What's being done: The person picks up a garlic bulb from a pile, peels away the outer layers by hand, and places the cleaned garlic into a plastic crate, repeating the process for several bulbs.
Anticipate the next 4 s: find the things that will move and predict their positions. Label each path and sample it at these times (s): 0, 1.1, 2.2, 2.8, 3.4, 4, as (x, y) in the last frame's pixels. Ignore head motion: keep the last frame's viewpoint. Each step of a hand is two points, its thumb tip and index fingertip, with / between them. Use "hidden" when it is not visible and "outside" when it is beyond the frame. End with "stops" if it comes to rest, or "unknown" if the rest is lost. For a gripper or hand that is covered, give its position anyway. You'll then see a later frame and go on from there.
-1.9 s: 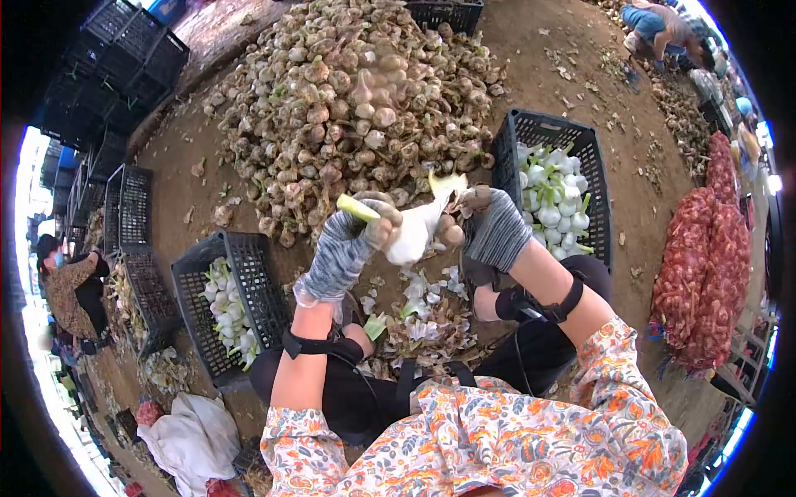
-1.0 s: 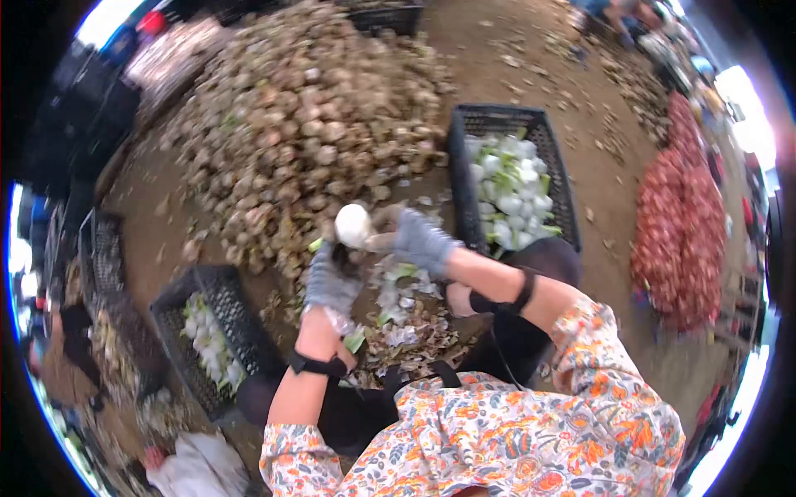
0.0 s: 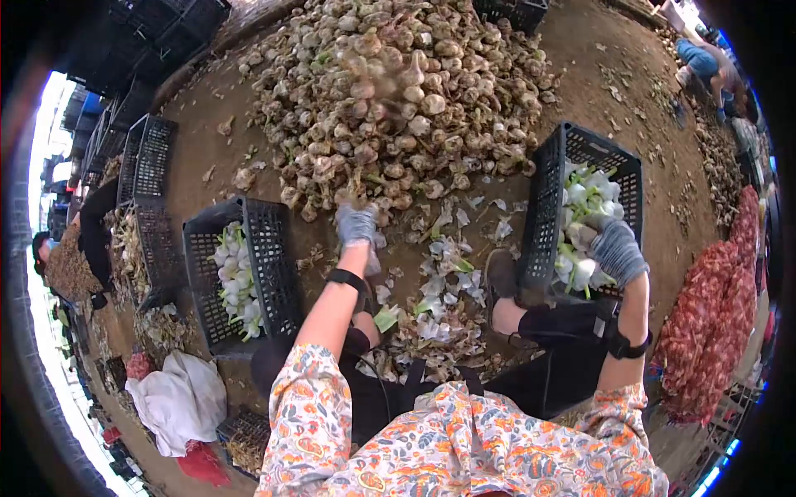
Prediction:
garlic bulb with green stem: hidden (473, 245) (477, 246) (481, 230) (446, 232) (455, 232)
left hand: (371, 203)/(360, 196) (479, 270)/(475, 213) (475, 272)/(473, 219) (490, 254)/(479, 206) (446, 206)/(458, 208) (464, 231)/(462, 202)
right hand: (577, 230)/(584, 227) (496, 231)/(494, 216) (501, 242)/(495, 231) (502, 232)/(488, 220) (465, 238)/(464, 229) (475, 242)/(469, 231)

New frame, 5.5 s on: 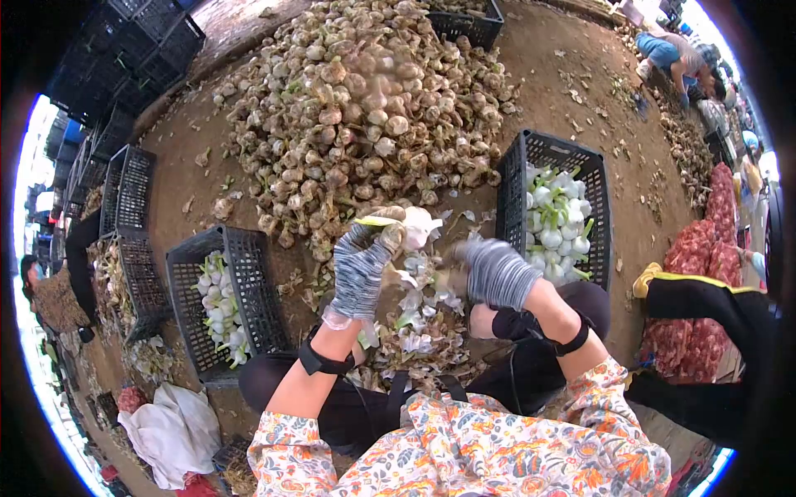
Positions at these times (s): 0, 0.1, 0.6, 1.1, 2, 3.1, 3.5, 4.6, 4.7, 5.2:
garlic bulb with green stem: (414, 227) (417, 227) (431, 245) (429, 242) (417, 235) (431, 287) (286, 282) hidden hidden hidden
garlic bulb with green stem: hidden hidden hidden hidden hidden hidden hidden (384, 222) (386, 223) (378, 257)
left hand: (398, 231)/(397, 214) (402, 232)/(400, 214) (419, 247)/(424, 232) (417, 250)/(424, 237) (409, 243)/(413, 228) (423, 273)/(435, 278) (269, 273)/(276, 273) (393, 238)/(375, 207) (396, 242)/(377, 208) (342, 239)/(385, 229)
right hand: (443, 281)/(448, 255) (446, 237)/(460, 222) (448, 239)/(449, 229) (450, 241)/(454, 228) (478, 202)/(475, 204) (436, 287)/(433, 271) (431, 256)/(427, 260) (400, 209)/(402, 209) (402, 210)/(404, 208) (425, 258)/(419, 240)

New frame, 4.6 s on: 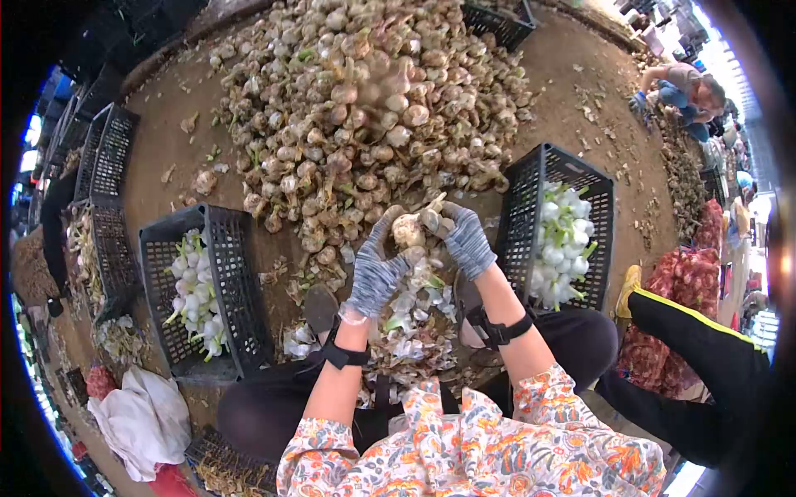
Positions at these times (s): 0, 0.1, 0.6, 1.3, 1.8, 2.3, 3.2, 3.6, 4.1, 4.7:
garlic bulb with green stem: (408, 230) (415, 234) (426, 288) (401, 276) (427, 280) (418, 252) (419, 256) (414, 255) (487, 262) hidden
left hand: (421, 252)/(399, 210) (429, 260)/(406, 214) (396, 269)/(434, 252) (377, 215)/(400, 245) (436, 270)/(421, 244) (427, 284)/(423, 248) (391, 248)/(407, 245) (386, 248)/(403, 245) (425, 279)/(425, 278) (399, 271)/(399, 267)
right hand: (427, 217)/(426, 215) (436, 221)/(435, 218) (479, 293)/(472, 270) (444, 299)/(437, 284) (462, 289)/(455, 260) (475, 278)/(456, 282) (484, 240)/(478, 211) (456, 353)/(446, 342) (506, 254)/(489, 251) (377, 222)/(378, 204)

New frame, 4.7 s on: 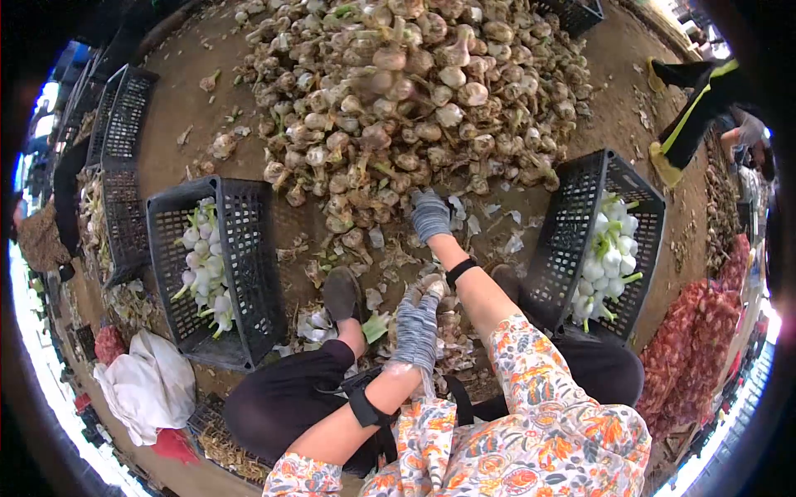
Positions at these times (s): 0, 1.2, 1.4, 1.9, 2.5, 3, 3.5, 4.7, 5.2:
garlic bulb with green stem: hidden (494, 338) (502, 333) (477, 330) (441, 300) (475, 313) (471, 327) (510, 335) (478, 292)
left hand: (438, 284)/(438, 278) (491, 402)/(494, 300) (517, 390)/(495, 293) (456, 324)/(485, 283) (397, 287)/(441, 258) (478, 332)/(464, 262) (445, 268)/(494, 303) (494, 365)/(510, 315) (443, 292)/(468, 283)
right hand: (414, 209)/(417, 189) (541, 333)/(529, 307) (546, 324)/(533, 299) (528, 352)/(524, 324) (554, 369)/(527, 333) (509, 327)/(512, 290) (525, 343)/(517, 318) (581, 283)/(568, 282) (521, 350)/(540, 318)

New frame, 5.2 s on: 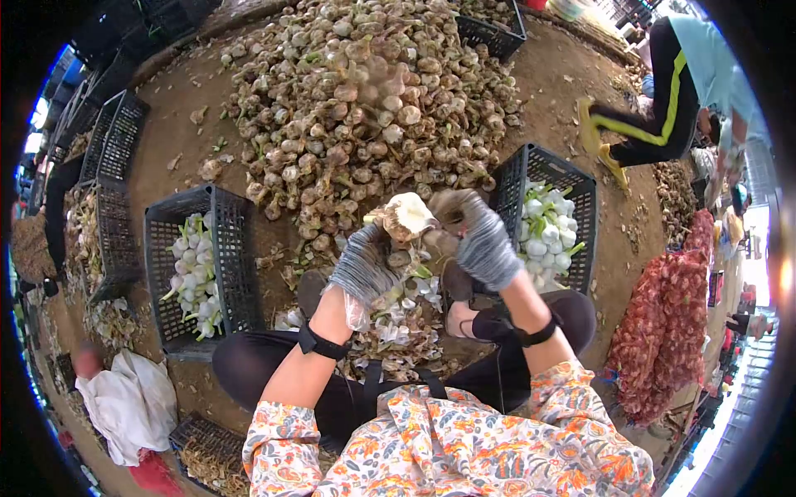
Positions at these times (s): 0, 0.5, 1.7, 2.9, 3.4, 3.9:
garlic bulb with green stem: hidden hidden hidden (452, 240) (407, 246) (411, 249)
left hand: (380, 217)/(397, 211) (379, 216)/(384, 220) (382, 227)/(377, 221) (466, 261)/(449, 218) (381, 211)/(401, 228) (388, 222)/(411, 228)
right hand: (435, 234)/(444, 213) (450, 235)/(454, 211) (429, 193)/(431, 187) (471, 248)/(469, 231) (440, 254)/(434, 238) (447, 242)/(438, 240)

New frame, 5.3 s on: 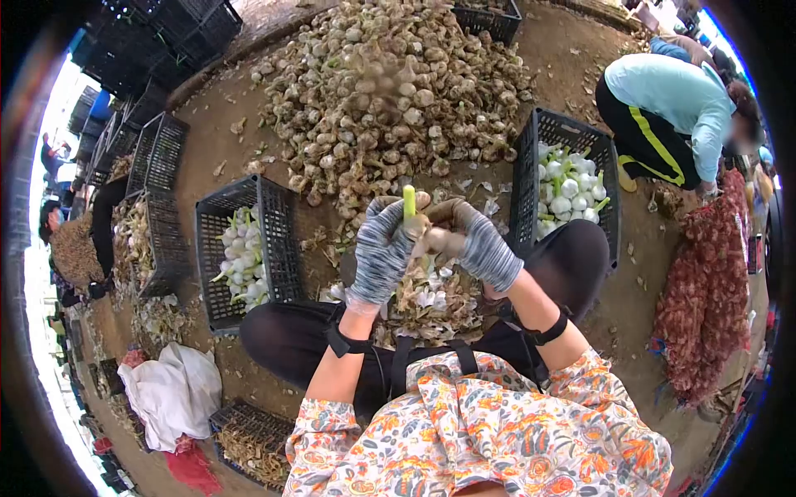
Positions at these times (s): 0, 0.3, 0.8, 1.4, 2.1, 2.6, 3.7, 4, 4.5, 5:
garlic bulb with green stem: (414, 229) (414, 261) (415, 265) (435, 260) (427, 249) (429, 246) (435, 224) (428, 217) (431, 216) (425, 221)
left hand: (421, 220)/(418, 203) (398, 234)/(408, 218) (403, 247)/(418, 247) (421, 241)/(418, 227) (407, 231)/(412, 220) (412, 230)/(413, 218) (420, 222)/(427, 219) (404, 213)/(415, 203) (418, 212)/(424, 209) (400, 214)/(415, 202)
right hand: (433, 232)/(430, 221) (445, 252)/(438, 242) (438, 268)/(441, 243) (447, 253)/(447, 240) (454, 237)/(446, 231) (452, 239)/(444, 235) (462, 227)/(463, 219) (459, 214)/(455, 211) (452, 220)/(454, 212) (467, 217)/(464, 202)

